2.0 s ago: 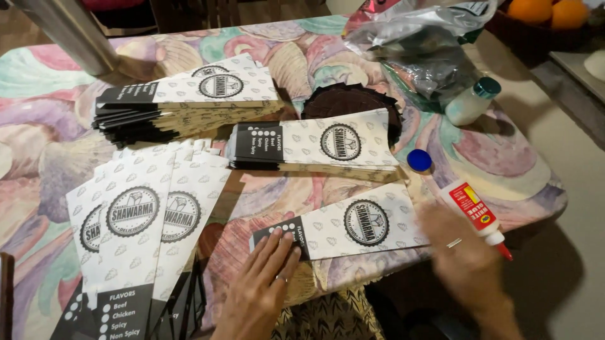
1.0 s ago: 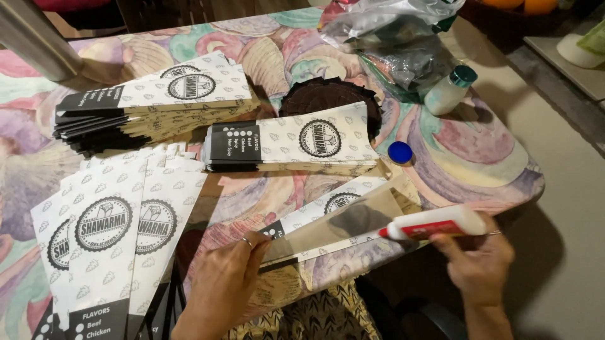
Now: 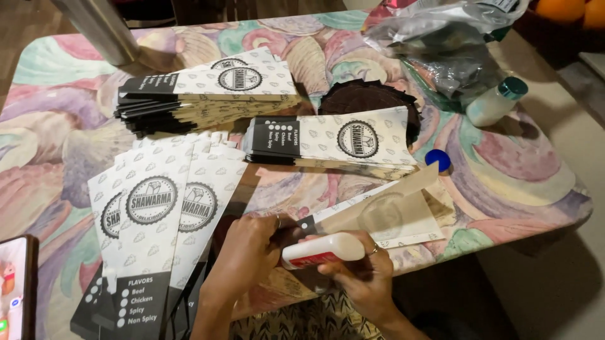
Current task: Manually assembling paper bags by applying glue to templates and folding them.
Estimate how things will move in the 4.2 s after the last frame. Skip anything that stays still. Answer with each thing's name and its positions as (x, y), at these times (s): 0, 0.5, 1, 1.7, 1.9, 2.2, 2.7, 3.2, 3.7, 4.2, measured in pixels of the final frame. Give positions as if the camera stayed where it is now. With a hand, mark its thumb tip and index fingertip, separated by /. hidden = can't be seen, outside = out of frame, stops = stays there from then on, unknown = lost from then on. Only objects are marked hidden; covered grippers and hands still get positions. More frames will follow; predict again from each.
white glue bottle with red nozzle: (323, 250) (422, 266) (488, 202) (492, 203) (492, 203) (492, 203) (540, 236) (500, 235) (431, 245) (326, 251)
printed shawarma paper bag: (359, 225) (356, 217) (363, 252) (164, 214) (165, 223) stops
printed shawarma paper bag: (330, 138) (330, 138) (330, 138) (345, 200) (349, 223) (353, 224) (355, 223) (357, 226) (357, 224) (364, 219)
left hand: (281, 243)/(288, 238) (325, 294)/(319, 243) (310, 306)/(308, 286) (179, 278)/(174, 275) (289, 274)/(297, 247) (296, 272)/(310, 244) (298, 244)/(300, 238) (294, 235)/(291, 239) (298, 232)/(292, 236) (294, 239)/(294, 235)
right hand: (324, 268)/(333, 240) (431, 272)/(411, 235) (484, 195)/(493, 183) (410, 221)/(385, 206) (396, 253)/(386, 234) (486, 205)/(502, 182) (533, 243)/(550, 240) (492, 244)/(523, 232) (424, 256)/(448, 242) (321, 269)/(331, 239)

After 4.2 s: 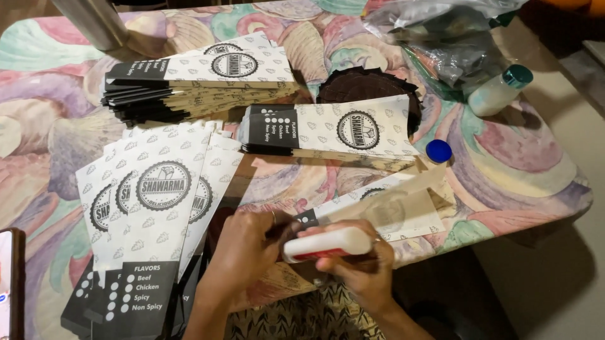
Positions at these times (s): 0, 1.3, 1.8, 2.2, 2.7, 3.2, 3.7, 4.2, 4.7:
white glue bottle with red nozzle: (328, 245) (504, 201) (504, 201) (504, 199) (517, 245) (508, 237) (400, 244) (331, 254) (476, 263)
printed shawarma paper bag: (365, 212) (185, 211) (165, 222) stops
printed shawarma paper bag: (328, 128) (329, 126) (347, 224) (351, 219) (352, 218) (355, 219) (355, 215) (355, 219) (351, 220)
left hand: (293, 232)/(292, 228) (134, 277)/(122, 265) (276, 265)/(280, 269) (313, 264)/(314, 236) (288, 240)/(299, 224) (300, 220)/(295, 224) (296, 214)/(288, 228) (294, 234)/(301, 228) (331, 293)/(324, 238)
right hand: (322, 263)/(332, 233) (391, 158)/(381, 136) (405, 244)/(387, 227) (497, 216)/(521, 182) (509, 251)/(542, 257) (504, 247)/(530, 233) (397, 255)/(413, 241) (328, 275)/(330, 239) (490, 263)/(468, 229)

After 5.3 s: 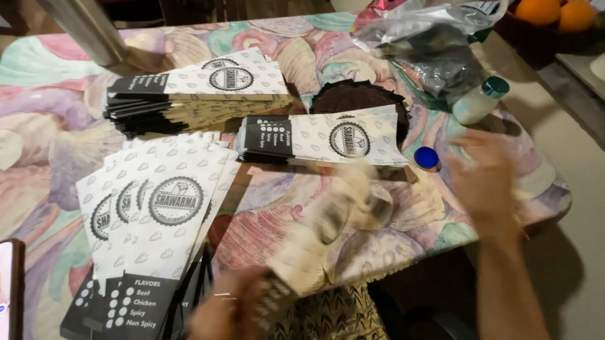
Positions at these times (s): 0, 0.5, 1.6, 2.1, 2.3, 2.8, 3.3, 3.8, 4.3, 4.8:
white glue bottle with red nozzle: (478, 226) (487, 197) stops
printed shawarma paper bag: (312, 236) (163, 229) stops
printed shawarma paper bag: (320, 137) (334, 164) (336, 218) (337, 215) (338, 216) (339, 215) (338, 232) stops
left hand: (264, 294)/(269, 283) (118, 283)/(115, 272) (288, 266)/(308, 236) (291, 263)/(307, 241) (281, 259)/(304, 238) (288, 262)/(303, 235) (304, 280)/(307, 260) (304, 276)/(308, 259) (310, 277)/(317, 260) (305, 283)/(305, 276)
right hand: (453, 160)/(446, 147) (391, 201)/(371, 188) (414, 229)/(415, 210) (407, 253)/(401, 240) (407, 252)/(401, 241) (405, 249)/(403, 240) (421, 259)/(412, 248) (421, 259)/(413, 247) (439, 261)/(400, 250) (359, 255)/(350, 216)

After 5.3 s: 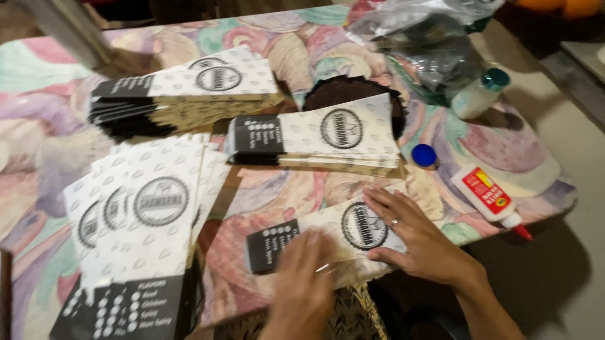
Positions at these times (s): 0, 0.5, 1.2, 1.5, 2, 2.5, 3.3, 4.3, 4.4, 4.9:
white glue bottle with red nozzle: (487, 195) (487, 195) (487, 195) (487, 195) (487, 195) (499, 192) (492, 232) (317, 258) (347, 254) (459, 270)
printed shawarma paper bag: (336, 232) (333, 233) (336, 233) (336, 233) (341, 233) (340, 228) (346, 229) (344, 222) (345, 221) (341, 228)
left hand: (329, 271)/(330, 252) (327, 253)/(299, 233) (288, 267)/(275, 229) (286, 270)/(274, 231) (291, 268)/(284, 246) (293, 276)/(309, 252) (287, 238)/(285, 238) (288, 241)/(292, 240) (291, 255)/(300, 241) (301, 285)/(306, 262)
right hand: (368, 256)/(362, 198) (369, 255)/(359, 195) (330, 285)/(332, 209) (384, 229)/(392, 185) (441, 265)/(449, 243) (497, 206)/(510, 191) (482, 241)/(509, 223) (314, 278)/(321, 245) (343, 275)/(341, 240) (460, 273)/(448, 235)

